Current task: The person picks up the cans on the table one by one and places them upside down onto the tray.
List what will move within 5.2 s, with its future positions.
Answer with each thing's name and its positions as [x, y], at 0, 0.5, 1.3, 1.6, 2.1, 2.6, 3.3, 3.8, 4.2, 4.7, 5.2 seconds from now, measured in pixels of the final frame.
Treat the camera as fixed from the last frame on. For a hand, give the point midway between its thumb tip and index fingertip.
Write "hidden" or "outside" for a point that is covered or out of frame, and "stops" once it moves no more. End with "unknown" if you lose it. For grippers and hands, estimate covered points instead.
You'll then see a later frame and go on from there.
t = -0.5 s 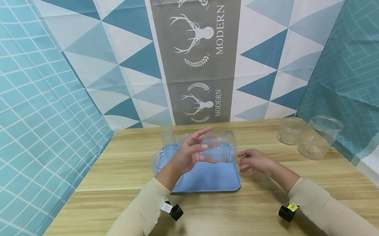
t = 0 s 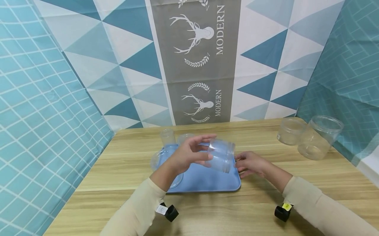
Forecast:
small clear plastic jar: [217, 155] [214, 161] [203, 163] [198, 166] [196, 169] stops
left hand: [212, 146] [214, 157] [206, 162] [202, 164] [202, 168] [201, 170] [207, 170] [216, 170] [223, 171] [234, 173] [241, 170]
right hand: [232, 164] [233, 165] [233, 166] [233, 166] [233, 166] [233, 166] [232, 167] [233, 167] [236, 162] [245, 155] [257, 148]

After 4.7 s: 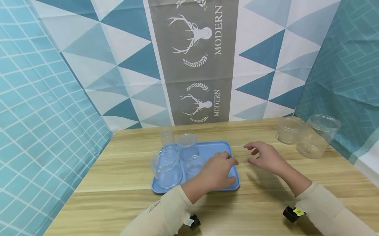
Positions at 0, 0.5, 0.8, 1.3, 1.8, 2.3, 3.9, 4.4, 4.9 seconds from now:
left hand: [233, 172] [239, 169] [242, 165] [248, 160] [251, 157] [253, 155] [253, 146] [253, 144] [251, 141]
right hand: [244, 154] [256, 148] [261, 144] [275, 136] [291, 134] [303, 129] unknown

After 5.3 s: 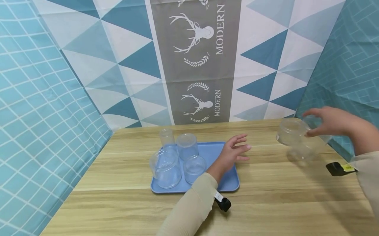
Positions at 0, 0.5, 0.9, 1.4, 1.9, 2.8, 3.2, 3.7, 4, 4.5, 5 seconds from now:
tall clear plastic jar: [309, 140] [293, 140] [286, 137] [281, 134] [274, 130] [255, 130] [248, 129] [243, 129] [241, 130] [234, 127] [229, 124]
left hand: [247, 141] [242, 139] [244, 140] [243, 137] [233, 130] [227, 131] [221, 129] [216, 130] [214, 130] [206, 127] [201, 124]
right hand: [304, 126] [294, 127] [291, 126] [292, 123] [292, 120] [276, 123] [270, 122] [265, 124] [264, 124] [271, 117] [249, 136]

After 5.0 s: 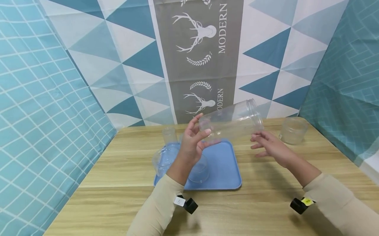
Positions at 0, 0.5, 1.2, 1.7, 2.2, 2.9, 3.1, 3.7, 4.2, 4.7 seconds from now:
tall clear plastic jar: [230, 122] [224, 121] [220, 119] [218, 122] [216, 124] [217, 131] [215, 133] [213, 138] [216, 138] [216, 137]
left hand: [203, 122] [198, 119] [198, 114] [203, 114] [206, 116] [211, 121] [212, 123] [216, 129] [222, 128] [223, 128]
right hand: [251, 134] [240, 153] [234, 157] [232, 159] [232, 161] stops

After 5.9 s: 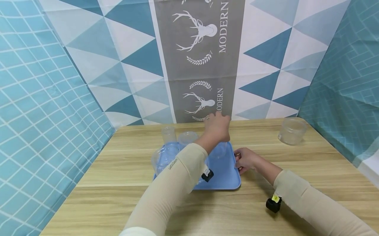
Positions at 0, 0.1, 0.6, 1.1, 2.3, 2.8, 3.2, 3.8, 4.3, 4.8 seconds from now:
left hand: [225, 130] [226, 131] [234, 134] [246, 139] [255, 148] [257, 152] [260, 150] [260, 143] [254, 137] [253, 132]
right hand: [233, 163] [233, 163] [235, 162] [244, 151] [274, 131] [282, 131] [289, 126] [287, 123] [288, 121] [287, 119]

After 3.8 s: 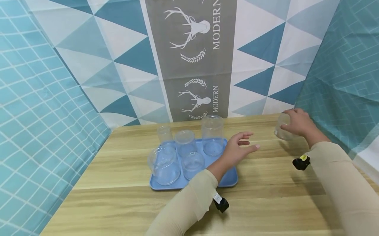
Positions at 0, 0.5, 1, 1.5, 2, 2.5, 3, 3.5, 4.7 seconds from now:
short wide clear plastic jar: [289, 127] [288, 126] [287, 126] [287, 126] [287, 126] [287, 125] [284, 124] [282, 125] [274, 130]
left hand: [255, 140] [250, 134] [249, 129] [244, 126] [244, 125] [248, 123] [249, 123] [255, 128] [249, 133]

